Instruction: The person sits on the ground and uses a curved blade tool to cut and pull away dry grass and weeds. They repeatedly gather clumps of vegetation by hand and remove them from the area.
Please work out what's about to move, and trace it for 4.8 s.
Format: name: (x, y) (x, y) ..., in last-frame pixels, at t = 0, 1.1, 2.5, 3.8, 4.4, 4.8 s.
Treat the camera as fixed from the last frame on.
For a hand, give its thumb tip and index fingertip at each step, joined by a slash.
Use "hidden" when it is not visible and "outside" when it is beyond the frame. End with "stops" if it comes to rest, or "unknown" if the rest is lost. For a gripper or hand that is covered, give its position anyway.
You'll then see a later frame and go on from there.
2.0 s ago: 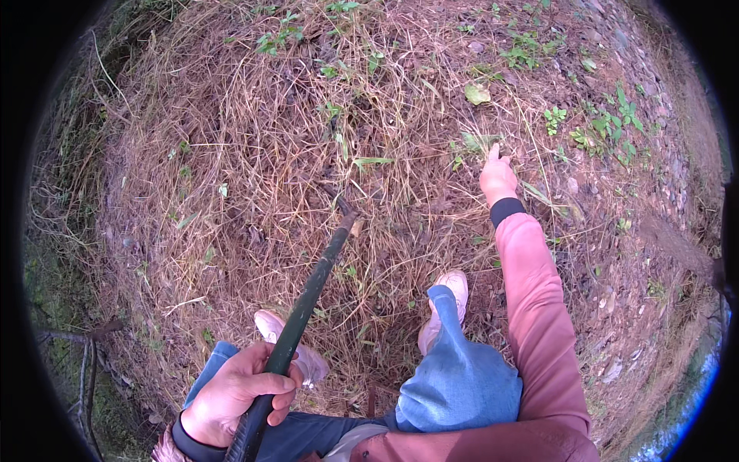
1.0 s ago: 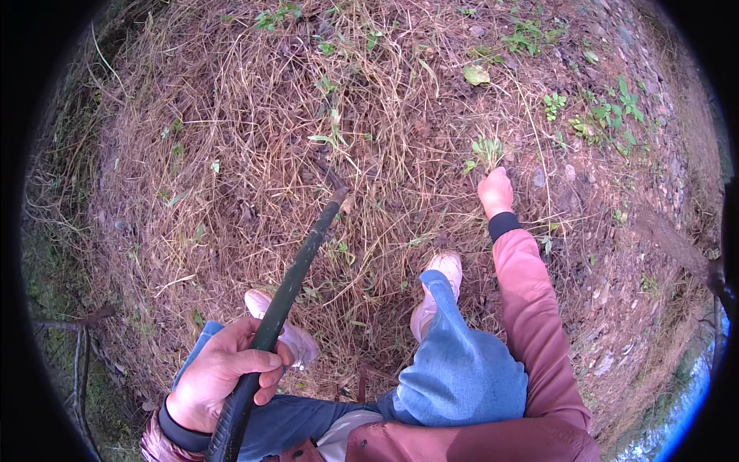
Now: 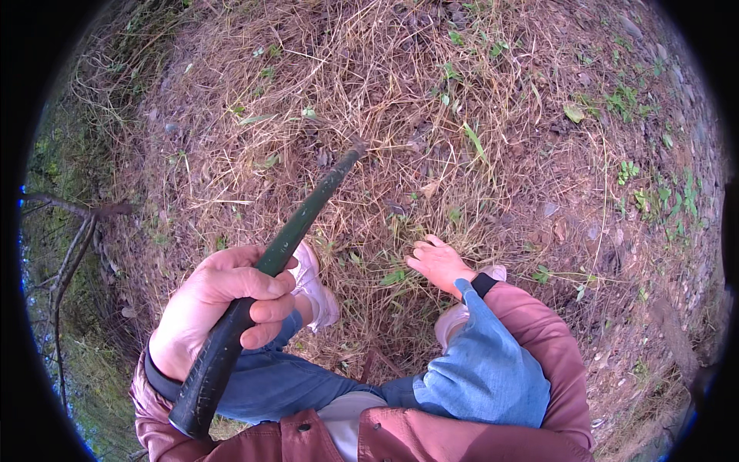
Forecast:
sickle with green handle: (303, 219) (297, 265) (191, 330) (131, 278) (148, 409) (182, 285)
left hand: (276, 290)/(296, 264) (284, 364)/(293, 348) (214, 365)/(217, 369) (149, 293)/(152, 293) (137, 398)/(150, 413) (159, 343)/(185, 315)
right hand: (423, 265)/(413, 262) (448, 124)/(415, 116) (469, 246)/(459, 250) (370, 349)/(381, 355) (370, 349)/(370, 349) (375, 369)/(378, 367)

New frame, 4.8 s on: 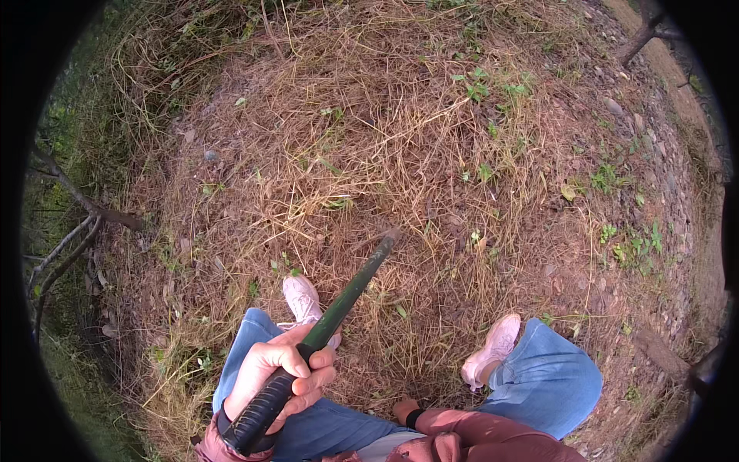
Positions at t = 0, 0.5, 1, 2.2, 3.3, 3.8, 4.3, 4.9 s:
sickle with green handle: (344, 303) (348, 195) (339, 223) (356, 165) (395, 143) (437, 107) (385, 125) (433, 150)
small red stool: hidden outside (413, 460) (441, 311) (423, 270) (442, 264) stops
left hand: (299, 364)/(328, 335) (296, 241)/(345, 230) (327, 258)/(359, 243) (345, 197)/(352, 193) (382, 197)/(378, 178) (394, 156)/(376, 135) (367, 198)/(309, 197) (350, 192)/(350, 197)
right hand: (398, 416)/(399, 414) (393, 424)/(397, 421) (423, 406)/(423, 402) (429, 239)/(441, 244) (414, 217)/(423, 231) (423, 119)/(429, 127) (396, 131)/(405, 148) (457, 174)/(473, 185)

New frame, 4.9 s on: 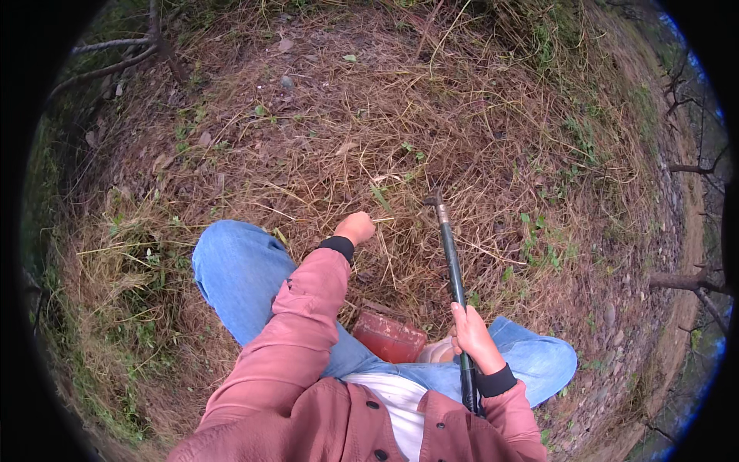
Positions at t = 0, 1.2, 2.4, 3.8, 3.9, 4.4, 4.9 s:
sickle with green handle: (454, 273) (489, 303) (552, 272) (496, 260) (485, 264) (509, 324) (461, 289)
bundle of dry grass: (375, 208) (325, 207) (442, 240) (465, 191) (467, 188) (492, 199) (473, 176)
left hand: (369, 228)/(365, 228) (311, 217)/(308, 219) (417, 263)/(423, 255) (456, 190)/(466, 183) (457, 189)/(466, 182) (479, 198)/(481, 196) (471, 184)/(474, 173)
right hand: (453, 306)/(456, 321) (493, 353)/(501, 365) (534, 302)/(529, 311) (496, 266)/(485, 279) (486, 270)/(476, 284) (495, 353)/(482, 367) (453, 303)/(449, 321)

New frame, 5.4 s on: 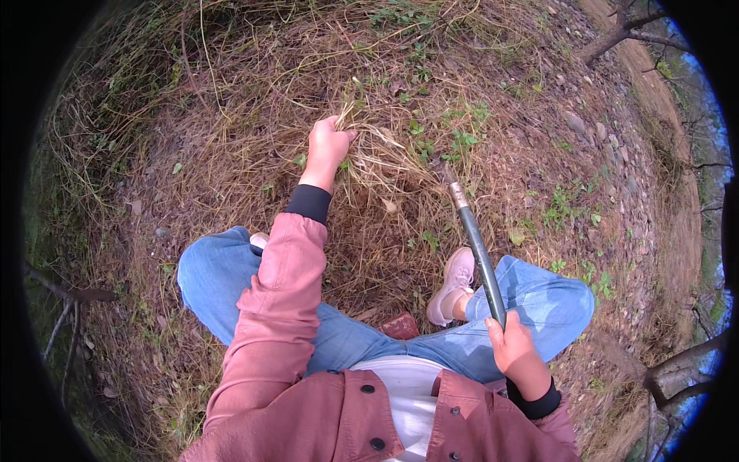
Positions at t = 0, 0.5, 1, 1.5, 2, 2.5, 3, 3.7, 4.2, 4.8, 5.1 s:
sickle with green handle: (482, 260) (553, 242) (515, 206) (536, 226) (484, 260) (486, 276) (467, 243) (468, 254) (494, 287) (465, 277) (457, 264)
bundle of dry grass: (358, 133) (384, 48) (427, 122) (426, 163) (388, 159) (404, 169) (409, 171) (408, 174) stops
left hand: (356, 132)/(350, 120) (390, 46)/(389, 27) (435, 143)/(425, 131) (425, 190)/(417, 171) (390, 183)/(383, 173) (407, 196)/(398, 184) (436, 209)/(407, 195) (414, 206)/(396, 194) (412, 218)/(395, 196) (426, 224)/(394, 196) (413, 214)/(392, 187)
right hand: (488, 322)/(502, 327) (537, 301)/(540, 311) (499, 219)/(498, 228) (505, 235)/(504, 243) (458, 315)/(466, 317) (464, 301)/(468, 306) (464, 308)/(471, 307) (452, 288)/(459, 291) (472, 326)/(477, 328) (465, 346)/(472, 344) (464, 343)/(472, 341)

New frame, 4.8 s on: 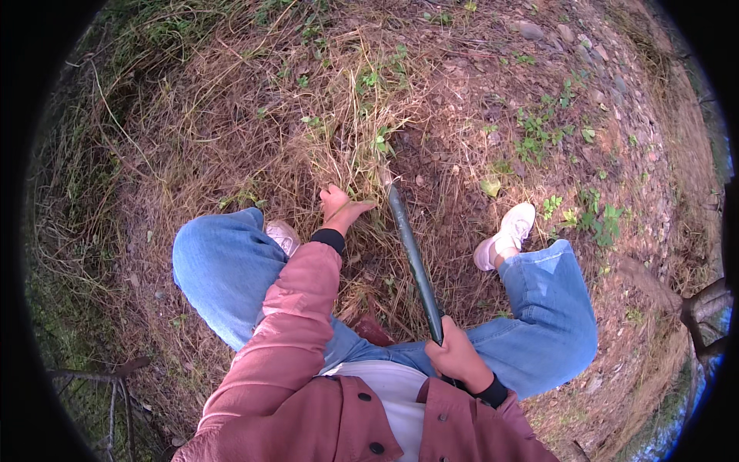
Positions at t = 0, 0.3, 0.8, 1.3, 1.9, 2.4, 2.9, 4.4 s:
sickle with green handle: (416, 263) (405, 249) (451, 213) (456, 220) (384, 209) (425, 127) (428, 245) (379, 149)
bundle of dry grass: (335, 170) (339, 163) (332, 128) (325, 162) (342, 144) (318, 141) (305, 152) (310, 155)
left hand: (373, 206)/(331, 187) (360, 197)/(328, 178) (331, 137)/(327, 133) (335, 181)/(332, 172) (363, 158)/(354, 169) (320, 151)/(323, 152) (308, 167)/(306, 165) (310, 172)/(315, 178)
right hand: (430, 343)/(439, 338) (429, 340)/(440, 334) (438, 311)/(447, 311) (438, 293)/(448, 291) (415, 302)/(424, 294) (426, 187)/(434, 203) (436, 321)/(448, 331) (398, 199)/(413, 215)

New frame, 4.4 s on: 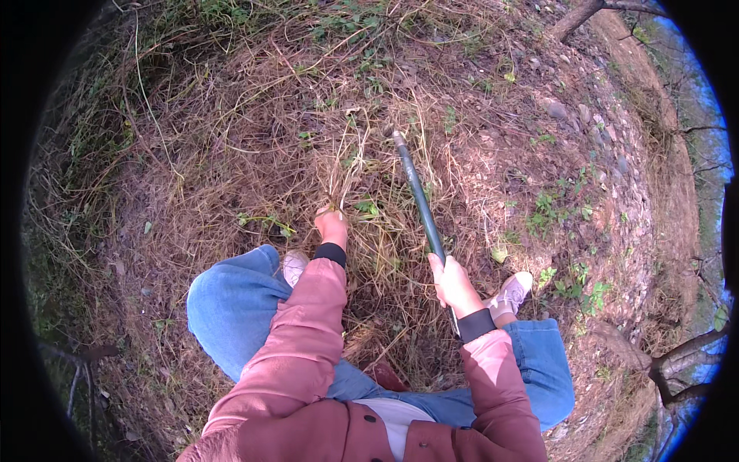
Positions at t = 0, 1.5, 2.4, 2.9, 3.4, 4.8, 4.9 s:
sickle with green handle: (423, 210) (462, 317) (459, 309) (411, 265) (502, 272) (499, 256) (488, 248)
bundle of dry grass: (336, 191) (350, 216) (375, 242) (373, 237) (359, 237) (374, 233) (372, 231)
left hand: (332, 207)/(336, 214) (345, 235)/(346, 231) (370, 265)/(373, 260) (371, 269)/(373, 264) (356, 260)/(341, 253) (388, 258)/(359, 249) (381, 253)/(359, 248)
right hand: (434, 260)/(441, 276) (479, 399)/(492, 407) (475, 383)/(489, 391) (415, 309)/(415, 327) (473, 341)/(480, 350) (478, 359)/(487, 356) (469, 355)/(480, 352)

